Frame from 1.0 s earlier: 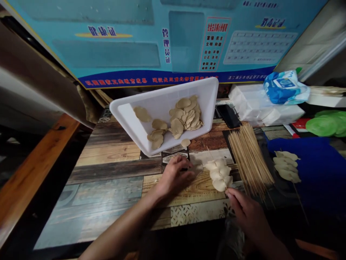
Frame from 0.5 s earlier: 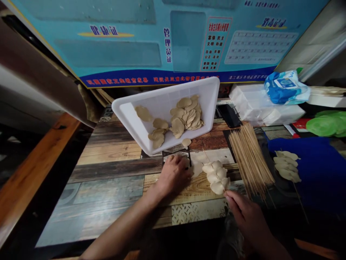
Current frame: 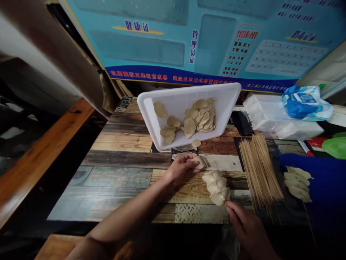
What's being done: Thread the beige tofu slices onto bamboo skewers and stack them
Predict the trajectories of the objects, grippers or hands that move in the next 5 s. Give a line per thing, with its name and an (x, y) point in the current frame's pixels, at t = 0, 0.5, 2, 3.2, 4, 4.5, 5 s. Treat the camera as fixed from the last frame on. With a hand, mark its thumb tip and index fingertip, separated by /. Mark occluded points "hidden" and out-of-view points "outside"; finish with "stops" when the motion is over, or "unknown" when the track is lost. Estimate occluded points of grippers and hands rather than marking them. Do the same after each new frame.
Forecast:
bamboo skewer full of tofu slices: (216, 186) (213, 191) (210, 185) (295, 182) (298, 185) stops
bamboo skewer: hidden hidden hidden hidden (246, 166) (228, 175) (210, 184)
beige tofu slice: (200, 162) (198, 158) (206, 168) hidden hidden hidden hidden
beige tofu slice: hidden hidden hidden hidden (167, 131) (171, 143) (192, 155)
left hand: (199, 162)/(197, 159) (195, 156)/(196, 156) (206, 169)/(205, 163) (200, 162)/(199, 159) (172, 141)/(174, 140) (175, 143)/(175, 144) (190, 151)/(191, 149)
right hand: (231, 210)/(224, 205) (229, 212)/(221, 210) (226, 209)/(217, 206) (280, 196)/(274, 195) (258, 191)/(255, 195) (248, 205)/(238, 200) (234, 220)/(222, 209)

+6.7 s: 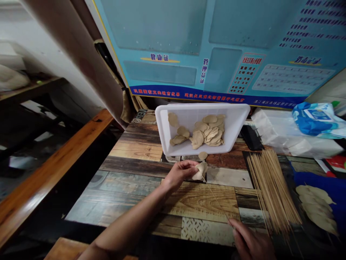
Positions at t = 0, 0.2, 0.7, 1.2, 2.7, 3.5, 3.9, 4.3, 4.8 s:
bamboo skewer: (214, 195) (215, 196) (227, 197) (229, 200) (220, 203) (220, 202) (220, 200) (222, 199) (229, 197)
beige tofu slice: (200, 171) (206, 174) (223, 190) (227, 195) (217, 200) (218, 200) (218, 198) (219, 198) hidden
beige tofu slice: hidden hidden (185, 133) (186, 136) (206, 167) (209, 173) (216, 177) (222, 189) hidden
left hand: (199, 170)/(199, 166) (203, 174)/(204, 168) (195, 158)/(196, 152) (185, 134)/(187, 130) (202, 165)/(201, 164) (205, 171)/(206, 169) (209, 178)/(208, 169) (217, 186)/(214, 173) (220, 145)/(219, 128)
right hand: (235, 233)/(226, 223) (236, 233)/(226, 222) (245, 234)/(234, 222) (253, 244)/(239, 230) (240, 244)/(231, 233) (240, 241)/(230, 229) (239, 239)/(229, 229) (243, 238)/(232, 230) (249, 242)/(238, 231)

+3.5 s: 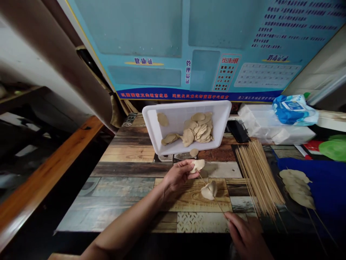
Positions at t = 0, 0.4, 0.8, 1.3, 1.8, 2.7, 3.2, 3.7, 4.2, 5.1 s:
bamboo skewer: (211, 193) (211, 191) (212, 190) (219, 187) (225, 191) (230, 195) (232, 196) (234, 196) (241, 179) (243, 181)
beige tofu slice: (197, 165) (203, 168) (209, 178) hidden hidden hidden hidden hidden hidden hidden
pile of beige tofu slices: (198, 129) (198, 129) (198, 129) (201, 129) (198, 131) (192, 163) (194, 167) (199, 171) (199, 171) (203, 166)
left hand: (195, 165)/(196, 163) (199, 170)/(198, 163) (206, 177)/(204, 166) (208, 140)/(206, 124) (209, 140)/(211, 134) (208, 135)/(211, 125) (210, 139)/(211, 134) (207, 144)/(208, 138) (211, 139)/(210, 136) (211, 159)/(212, 158)
right hand: (229, 224)/(222, 216) (228, 222)/(221, 216) (232, 222)/(222, 216) (238, 224)/(228, 217) (246, 232)/(235, 226) (254, 241)/(242, 236) unknown

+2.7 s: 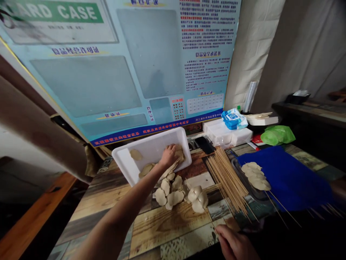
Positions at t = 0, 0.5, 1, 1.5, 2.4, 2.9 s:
bamboo skewer: (200, 202) (202, 202) (204, 202) (210, 184) stops
left hand: (177, 155)/(177, 146) (179, 159)/(179, 154) (178, 164)/(178, 158) (182, 158)/(182, 155) (182, 176)/(184, 174) unknown

